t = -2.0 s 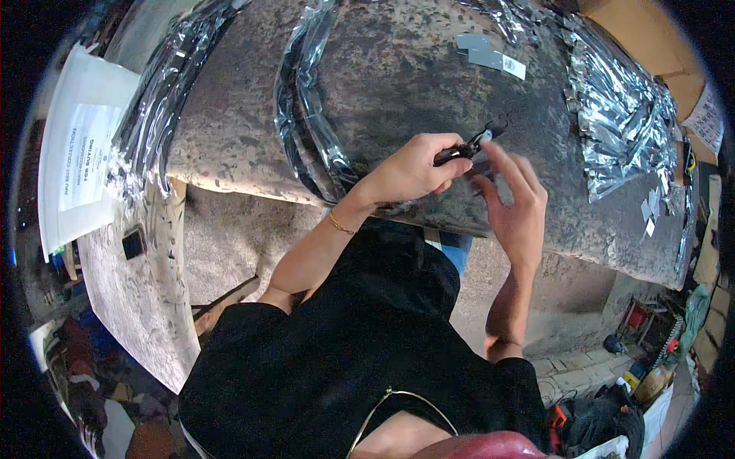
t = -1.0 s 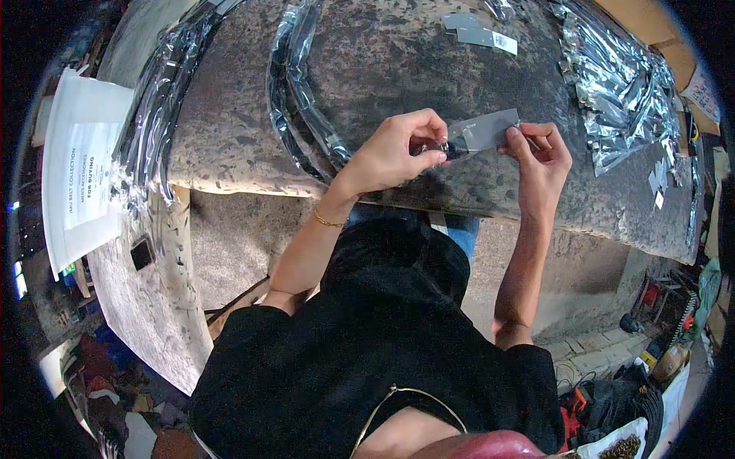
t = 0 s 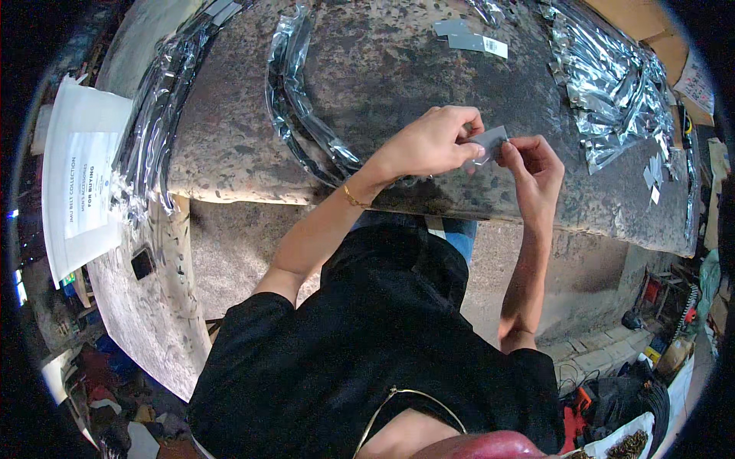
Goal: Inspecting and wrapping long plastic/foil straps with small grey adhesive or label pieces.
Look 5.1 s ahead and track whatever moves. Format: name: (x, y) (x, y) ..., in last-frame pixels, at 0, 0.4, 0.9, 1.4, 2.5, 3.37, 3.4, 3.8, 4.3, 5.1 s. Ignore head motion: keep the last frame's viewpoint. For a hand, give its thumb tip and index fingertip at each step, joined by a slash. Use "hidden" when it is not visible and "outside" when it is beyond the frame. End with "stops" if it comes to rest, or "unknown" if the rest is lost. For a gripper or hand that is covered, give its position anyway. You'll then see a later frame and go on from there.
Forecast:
black belt in clear plastic sleeve with grey tag: (333, 151) (337, 147) (341, 154) (403, 106) (412, 125) (410, 137) stops
left hand: (482, 151)/(472, 143) (492, 155)/(483, 143) (488, 169)/(479, 135) (393, 102)/(406, 86) (478, 217)/(473, 213) (472, 206)/(460, 198) (473, 207)/(462, 199) (477, 219)/(463, 206) (479, 227)/(470, 207) (478, 231)/(481, 232)
right hand: (506, 148)/(507, 146) (526, 151)/(529, 148) (510, 162)/(513, 132) (509, 171)/(509, 154) (499, 220)/(495, 224) (496, 232)/(498, 233) (496, 231)/(498, 232) (495, 226)/(496, 228) (490, 238)/(489, 231) (487, 232)/(488, 228)

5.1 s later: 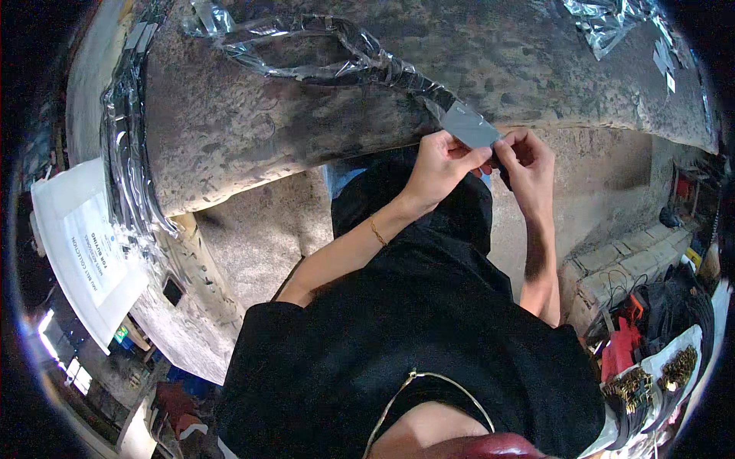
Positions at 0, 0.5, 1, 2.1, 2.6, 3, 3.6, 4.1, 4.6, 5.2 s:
left hand: (486, 147)/(490, 147) (436, 108)/(437, 127) (467, 143)/(471, 142) (450, 136)/(453, 148) (464, 144)/(474, 155) (471, 142)/(479, 160) (484, 158)/(485, 170) (489, 144)/(492, 151) (492, 147)/(494, 117) (489, 128)/(502, 94)
right hand: (498, 145)/(498, 140) (497, 170)/(500, 161) (487, 152)/(486, 132) (500, 156)/(501, 161) (497, 160)/(497, 150) (499, 160)/(499, 157) (503, 156)/(502, 150) (503, 143)/(498, 133) (512, 133)/(510, 119) (536, 134)/(537, 115)

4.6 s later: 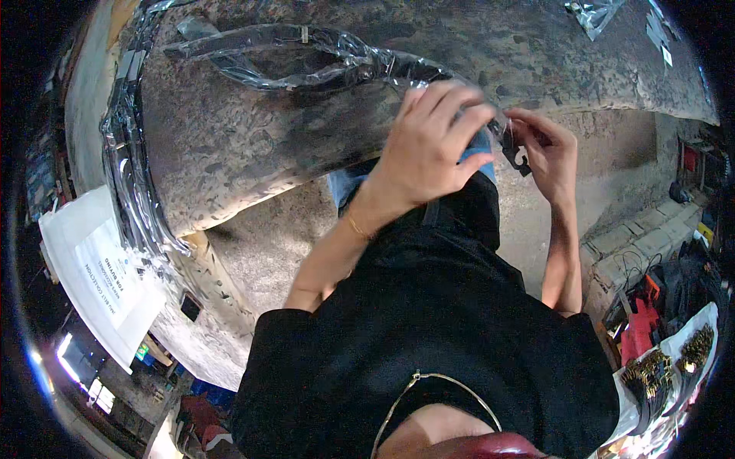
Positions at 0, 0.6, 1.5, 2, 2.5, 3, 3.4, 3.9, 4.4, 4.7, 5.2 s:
black belt in clear plastic sleeve with grey tag: (362, 62) (360, 59) (352, 60) (351, 55) outside hidden hidden hidden hidden hidden hidden
left hand: (490, 144)/(489, 114) (486, 124)/(495, 88) (496, 91)/(486, 59) (496, 71)/(479, 41) outside unknown
right hand: (510, 126)/(506, 112) (534, 126)/(533, 105) (511, 82)/(512, 62) (533, 63)/(541, 51) unknown

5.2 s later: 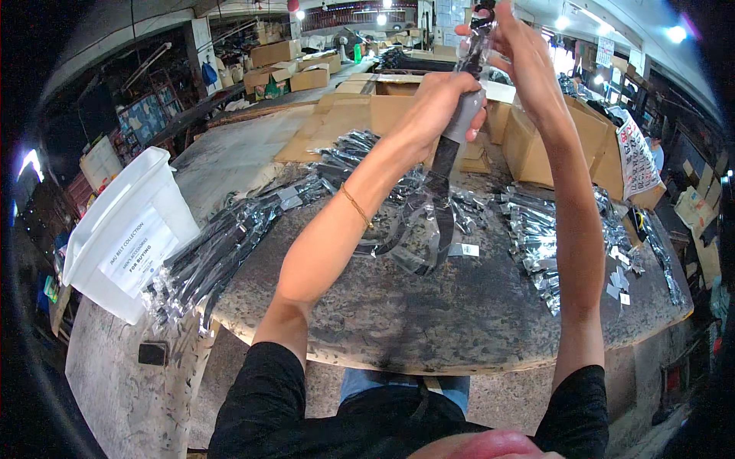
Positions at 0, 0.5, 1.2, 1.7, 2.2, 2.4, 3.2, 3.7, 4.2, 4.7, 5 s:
black belt in clear plastic sleeve with grey tag: (434, 193) (431, 193) (433, 190) (431, 192) (433, 201) (443, 199) (436, 202) (435, 206) (464, 180) (447, 206) (419, 213)
left hand: (476, 82)/(484, 103) (463, 88)/(476, 99) (462, 121)/(476, 107) (463, 112)/(470, 114) (466, 109)/(470, 107) (479, 115)/(481, 113) (475, 115)/(478, 125) (465, 122)/(469, 128) (463, 206)/(460, 193) (436, 78)/(451, 79) (446, 88)/(449, 95)
right hand: (485, 16)/(473, 25) (484, 43)/(482, 27) (494, 19)/(501, 23) (507, 44)/(497, 37) (485, 83)/(479, 65) (487, 73)/(485, 60) (495, 66)/(480, 67) (479, 70)/(471, 61) outside (417, 37)/(425, 42) (419, 29)/(421, 40)

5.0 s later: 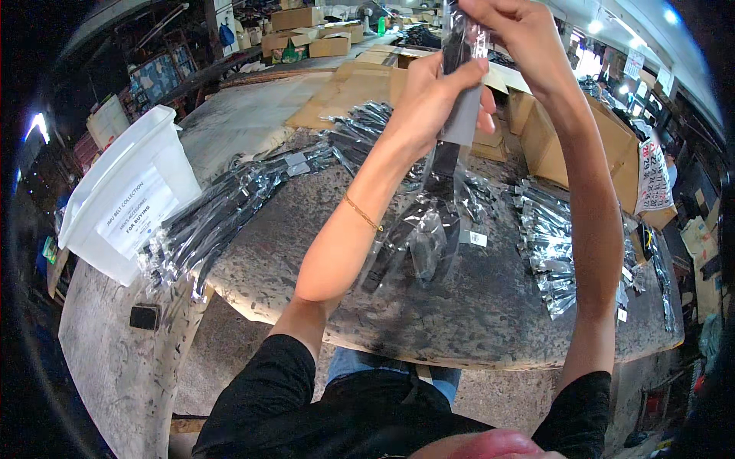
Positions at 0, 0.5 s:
black belt in clear plastic sleeve with grey tag: (438, 197) (422, 150)
left hand: (484, 65)/(486, 74) (402, 232)/(460, 195)
right hand: outside/(461, 10) outside

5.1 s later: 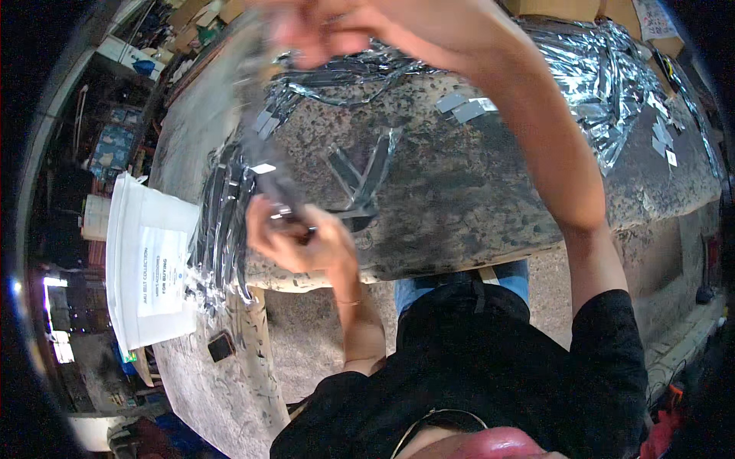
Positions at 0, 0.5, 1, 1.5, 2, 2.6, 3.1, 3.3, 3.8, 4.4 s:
black belt in clear plastic sleeve: (301, 220) (428, 210) (418, 229) (411, 239) (401, 213) (400, 207) (403, 224) (408, 232) (414, 235) (423, 241)
small grey hang tag: (450, 102) (450, 102) (450, 102) (450, 102) (450, 102) (450, 102) (502, 97) (530, 96) (496, 214) (498, 237)
left hand: (305, 203)/(298, 206) (496, 63)/(477, 32) (471, 187)/(457, 163) (480, 205)/(485, 205) (434, 170)/(442, 175) (432, 169)/(441, 174) (434, 152)/(446, 152) (441, 149)/(451, 145) (473, 169)/(480, 156) (484, 186)/(490, 170)
right hand: outside/(280, 20) (497, 55)/(492, 47) (484, 126)/(482, 120) (502, 138)/(500, 133) (517, 108)/(514, 103) (526, 114)/(526, 108) (530, 72)/(525, 66) (545, 63)/(541, 53) (488, 170)/(484, 149) (500, 191)/(494, 171)

